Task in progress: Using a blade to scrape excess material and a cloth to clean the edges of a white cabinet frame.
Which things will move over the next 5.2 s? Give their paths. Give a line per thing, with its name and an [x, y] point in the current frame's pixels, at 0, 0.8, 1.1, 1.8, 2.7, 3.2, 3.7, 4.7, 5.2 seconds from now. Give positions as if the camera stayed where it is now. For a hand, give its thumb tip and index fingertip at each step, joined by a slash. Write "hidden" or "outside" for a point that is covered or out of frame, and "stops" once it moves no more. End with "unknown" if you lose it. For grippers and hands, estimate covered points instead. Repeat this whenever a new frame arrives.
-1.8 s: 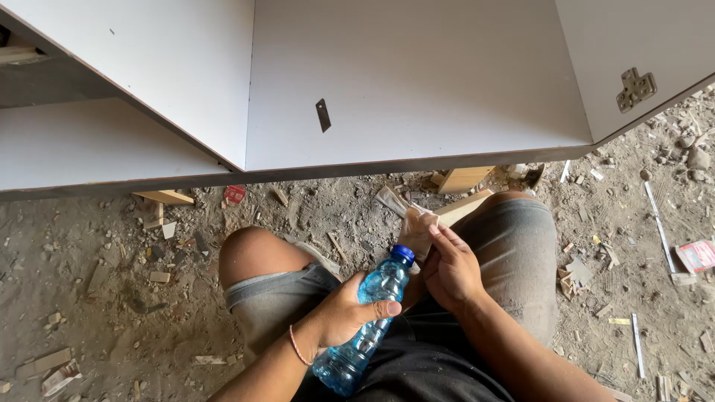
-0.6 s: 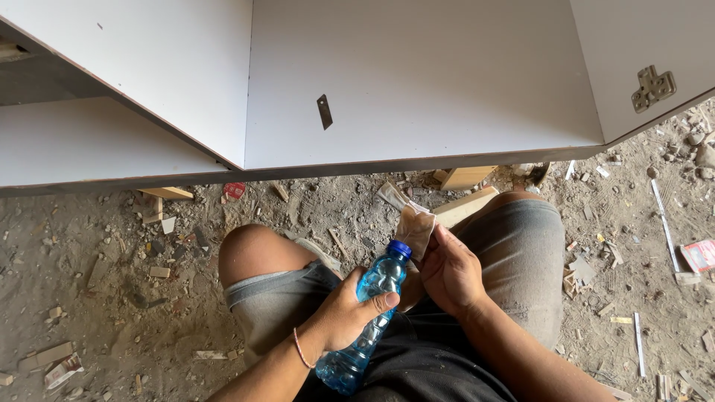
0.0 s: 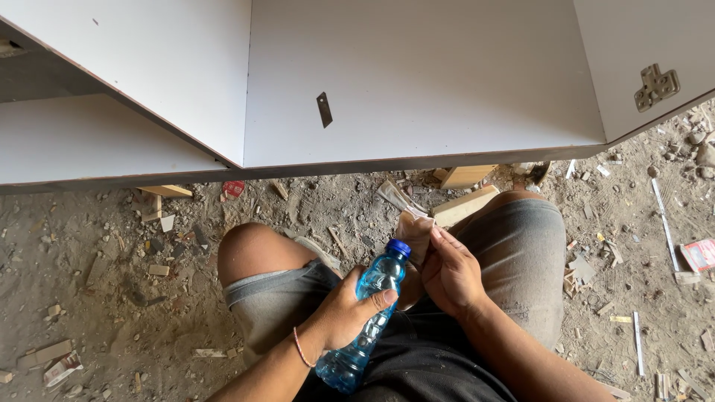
blue plastic bottle: [363, 317] [364, 318] [366, 314] [264, 38] [233, 17] [233, 17] [233, 17] [233, 17] hidden
small stained cloth: [414, 231] [420, 227] [417, 229] [495, 133] [487, 113] [274, 138] [288, 157] [475, 143] [481, 180]
utility knife blade: [324, 109] [324, 109] [324, 109] [324, 109] [329, 150] [189, 259] [193, 173] [239, 97] [239, 97]
left hand: [394, 294]/[389, 280] [395, 294]/[387, 280] [399, 294]/[384, 272] [300, 56]/[254, 18] [341, 177]/[340, 165] [189, 281]/[182, 276] [213, 191]/[198, 184] unknown
right hand: [437, 231]/[417, 221] [444, 228]/[424, 219] [439, 230]/[420, 220] [475, 151]/[509, 114] [453, 176]/[485, 118] [254, 227]/[263, 143] [285, 224]/[273, 165] [444, 199]/[484, 135] [477, 229]/[498, 188]

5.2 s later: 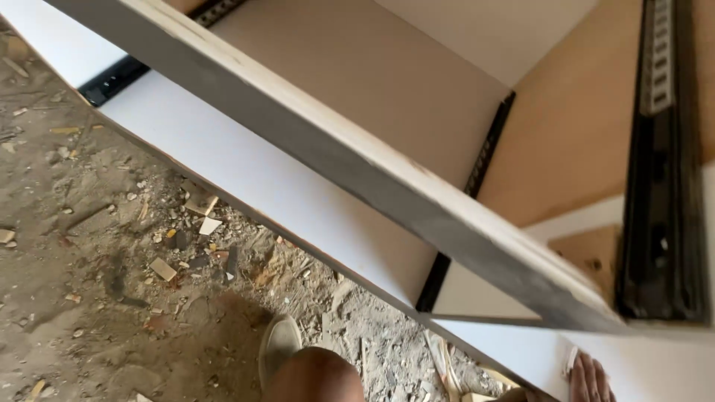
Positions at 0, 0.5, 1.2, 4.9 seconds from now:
small stained cloth: [572, 360] [541, 344] [514, 290] outside
right hand: outside/[588, 379] [516, 373]/[553, 350] [437, 277]/[513, 276] outside

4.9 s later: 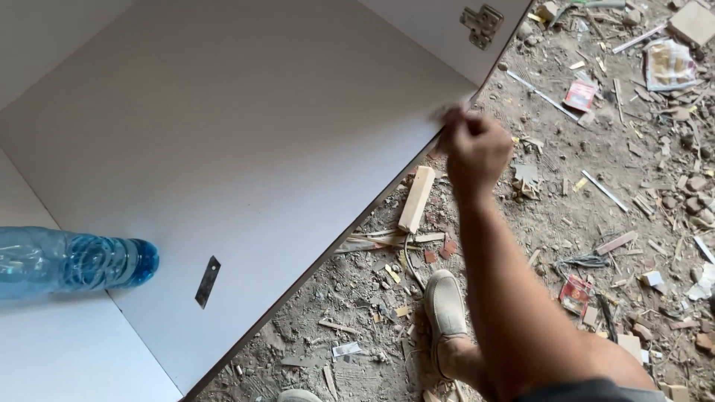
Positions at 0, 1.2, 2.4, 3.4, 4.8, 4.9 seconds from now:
small stained cloth: [456, 116] hidden hidden [205, 373] [366, 209] [377, 205]
utility knife blade: [208, 281] [208, 281] [208, 281] hidden [212, 325] [218, 313]
right hand: [452, 110]/[446, 124] [387, 110]/[389, 99] [293, 236]/[294, 158] outside/[188, 395] [384, 264]/[371, 221] [381, 259]/[371, 216]

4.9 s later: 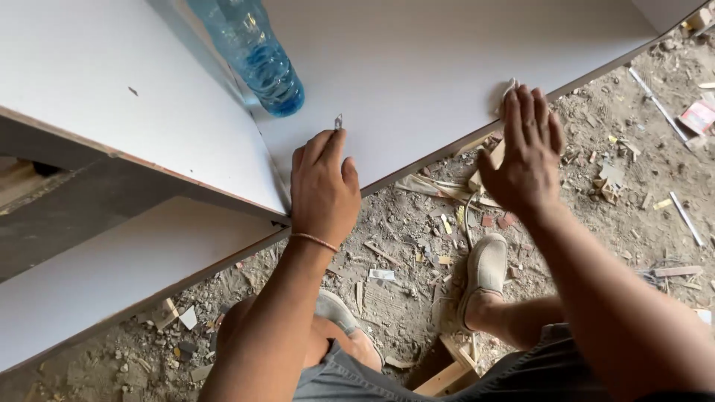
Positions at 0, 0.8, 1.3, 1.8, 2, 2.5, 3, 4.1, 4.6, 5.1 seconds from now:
small stained cloth: [508, 95] [407, 159] [431, 146] [533, 134] [666, 84] [701, 66] [666, 76] [624, 99] [454, 121] [367, 164]
utility knife blade: [338, 124] [336, 144] stops
left hand: [350, 162]/[340, 129] [343, 234]/[337, 196] [360, 231]/[359, 190] [397, 231]/[408, 187] [404, 229]/[422, 184] [445, 210]/[469, 163] [463, 203]/[488, 154] [466, 201]/[486, 148] [332, 234]/[333, 193] [300, 246]/[285, 208]
right hand: [478, 156]/[500, 101] [428, 197]/[408, 162] [399, 187]/[461, 141] [490, 155]/[570, 133] [609, 102]/[648, 96] [660, 75]/[675, 82] [617, 102]/[650, 79] [612, 87]/[601, 85] [459, 115]/[452, 123] [371, 169]/[364, 172]

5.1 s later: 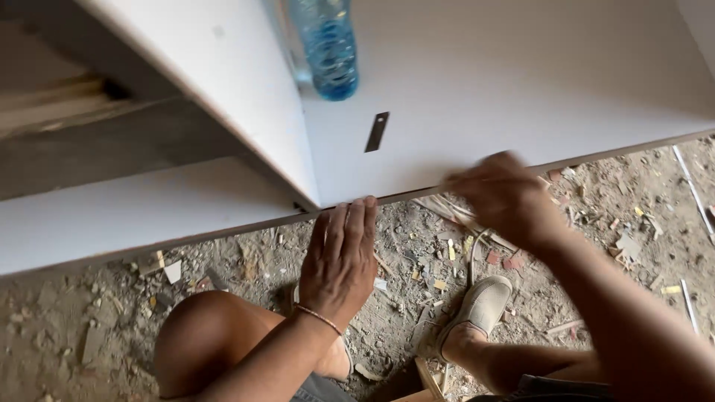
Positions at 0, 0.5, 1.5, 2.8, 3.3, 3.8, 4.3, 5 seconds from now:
small stained cloth: [458, 182] [361, 193] [360, 196] [515, 170] [465, 185] [474, 185] [496, 183] [574, 152]
left hand: [363, 239]/[363, 199] [365, 260]/[338, 210] [390, 261]/[352, 211] [406, 218]/[430, 179] [367, 229]/[365, 191] [353, 271]/[325, 237] [374, 261]/[358, 229] [439, 221]/[444, 175]
right hand: [461, 188]/[453, 189] [373, 195]/[373, 195] [381, 196]/[374, 192] [506, 164]/[506, 159] [451, 168]/[457, 167] [471, 171]/[479, 169] [500, 173]/[501, 169] [584, 150]/[582, 146]

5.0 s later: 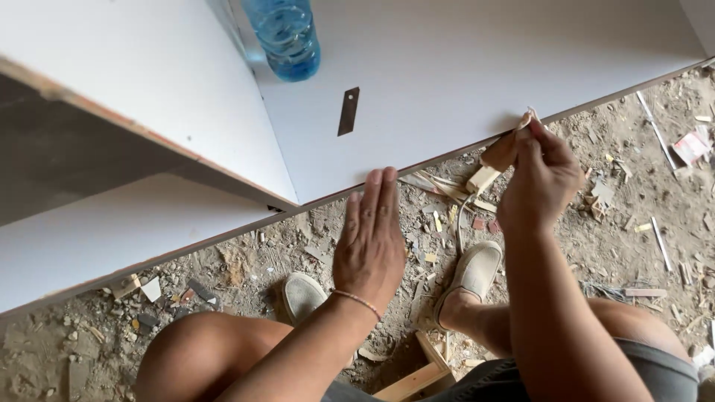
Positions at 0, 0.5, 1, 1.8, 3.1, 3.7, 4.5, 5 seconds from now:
small stained cloth: [508, 143] [461, 125] [410, 105] stops
utility knife blade: [349, 112] [349, 112] [391, 193] [455, 167] [421, 177] [407, 175] [411, 167] [363, 180]
left hand: [392, 225]/[389, 178] [406, 258]/[384, 201] [393, 278]/[362, 215] [411, 264]/[377, 172] [387, 294]/[358, 220] [385, 291]/[355, 225] [359, 270]/[339, 253] [341, 261]/[332, 269]
right hand: [521, 136]/[518, 132] [412, 123]/[407, 98] [404, 203]/[396, 189] [464, 181]/[465, 163] [439, 184]/[436, 166] [422, 186]/[421, 169] [399, 185]/[398, 168] [374, 192]/[374, 174]

